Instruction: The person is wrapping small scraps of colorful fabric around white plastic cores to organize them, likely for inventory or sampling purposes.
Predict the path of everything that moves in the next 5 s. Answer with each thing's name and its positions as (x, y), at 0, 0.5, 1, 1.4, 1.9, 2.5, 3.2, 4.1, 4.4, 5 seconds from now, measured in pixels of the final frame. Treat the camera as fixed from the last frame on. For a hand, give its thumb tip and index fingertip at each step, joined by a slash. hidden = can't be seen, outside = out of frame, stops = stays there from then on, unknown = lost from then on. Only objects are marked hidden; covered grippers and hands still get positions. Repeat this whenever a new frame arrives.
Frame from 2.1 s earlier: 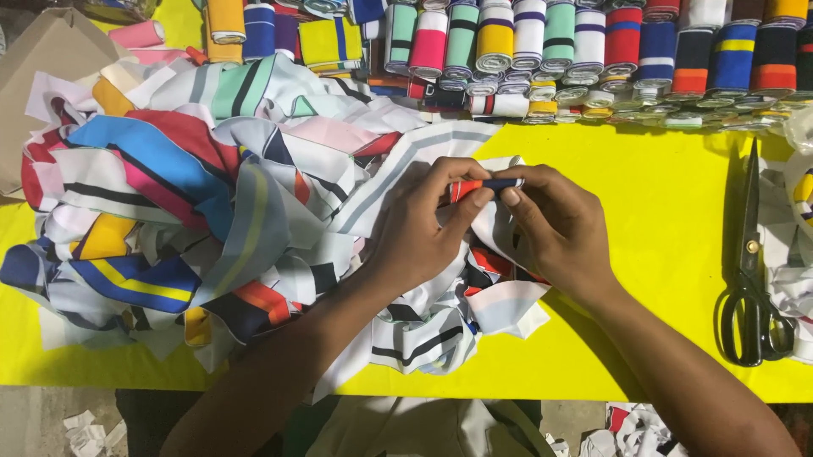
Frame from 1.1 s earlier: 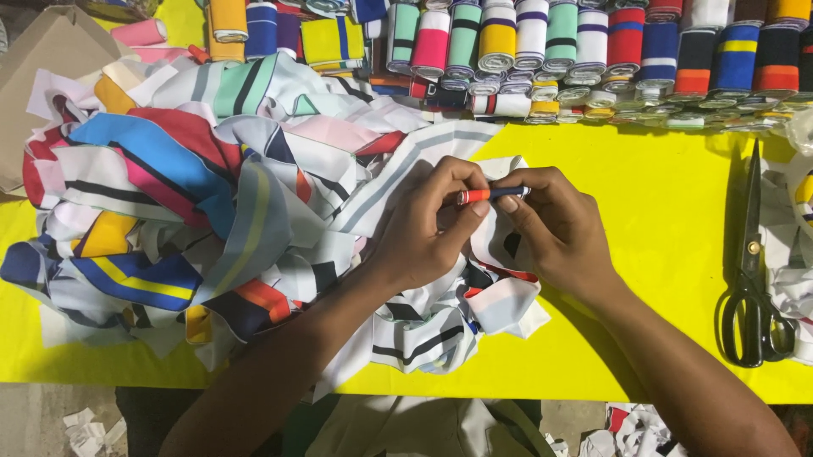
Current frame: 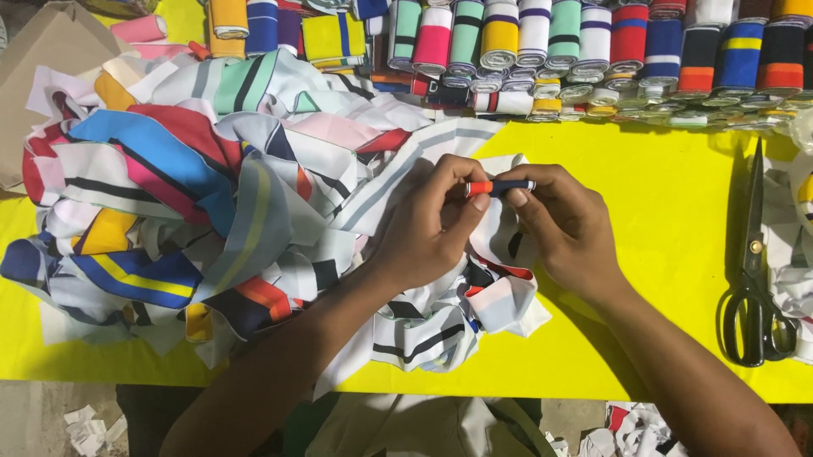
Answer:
left hand: (483, 196)/(483, 183) (496, 213)/(489, 175) (475, 195)/(483, 181) (493, 200)/(489, 175) (482, 193)/(491, 179) (489, 200)/(488, 178) (469, 202)/(486, 187) (488, 202)/(495, 181) (486, 201)/(492, 183) (488, 210)/(489, 195)

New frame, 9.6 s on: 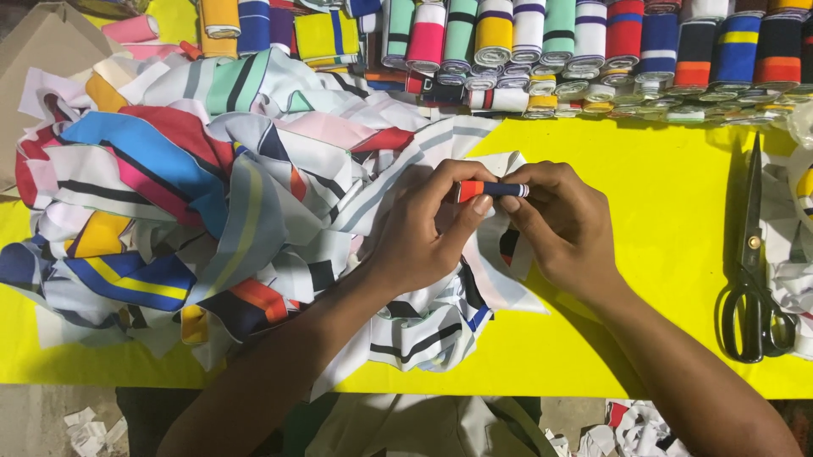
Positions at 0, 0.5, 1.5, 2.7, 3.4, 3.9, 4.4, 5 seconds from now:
left hand: (481, 200)/(490, 179) (479, 194)/(486, 177) (480, 199)/(480, 174) (478, 191)/(487, 169) (480, 198)/(484, 168) (490, 214)/(488, 173) (484, 197)/(487, 176) (482, 200)/(482, 176)
right hand: (517, 205)/(513, 179) (514, 206)/(509, 180) (517, 195)/(509, 167) (518, 189)/(504, 149) (514, 201)/(504, 173) stops

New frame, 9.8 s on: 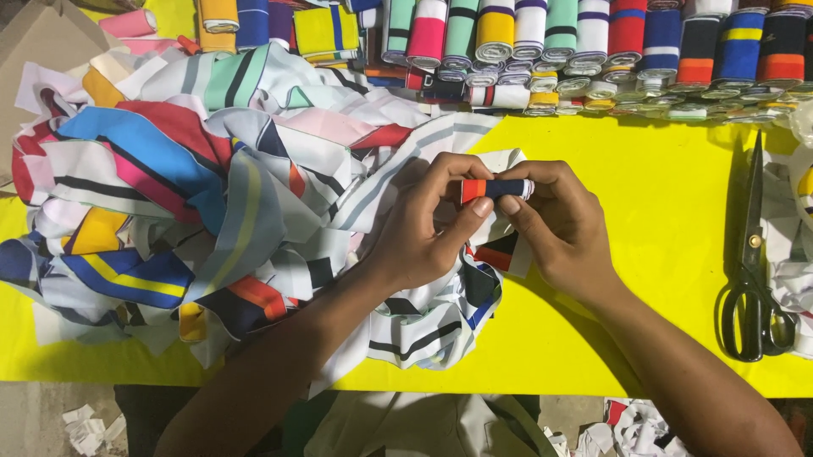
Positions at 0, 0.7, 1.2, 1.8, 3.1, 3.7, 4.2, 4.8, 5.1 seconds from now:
right hand: (515, 204)/(508, 176) (517, 202)/(514, 173) (515, 197)/(507, 171) (512, 195)/(499, 163) (514, 200)/(503, 171) (514, 189)/(498, 155) (513, 197)/(505, 169) (509, 205)/(504, 179) (507, 205)/(503, 179)

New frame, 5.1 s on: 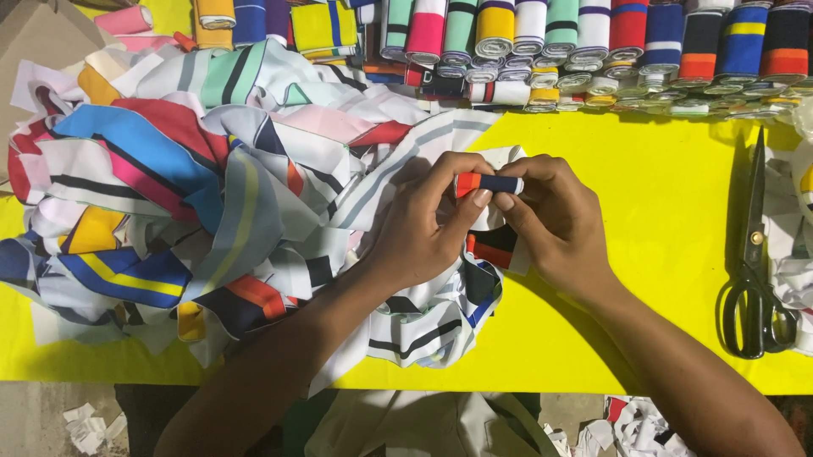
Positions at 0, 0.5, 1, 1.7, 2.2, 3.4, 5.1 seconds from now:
left hand: (481, 196)/(490, 172) (474, 190)/(478, 170) (488, 199)/(493, 167) (491, 195)/(489, 165) (493, 193)/(489, 170) (597, 165)/(639, 149) (634, 99)/(688, 78)
right hand: (508, 202)/(503, 176) (509, 198)/(500, 170) (518, 196)/(505, 168) (511, 193)/(502, 156) (515, 186)/(507, 143) (710, 10)/(730, 13) unknown

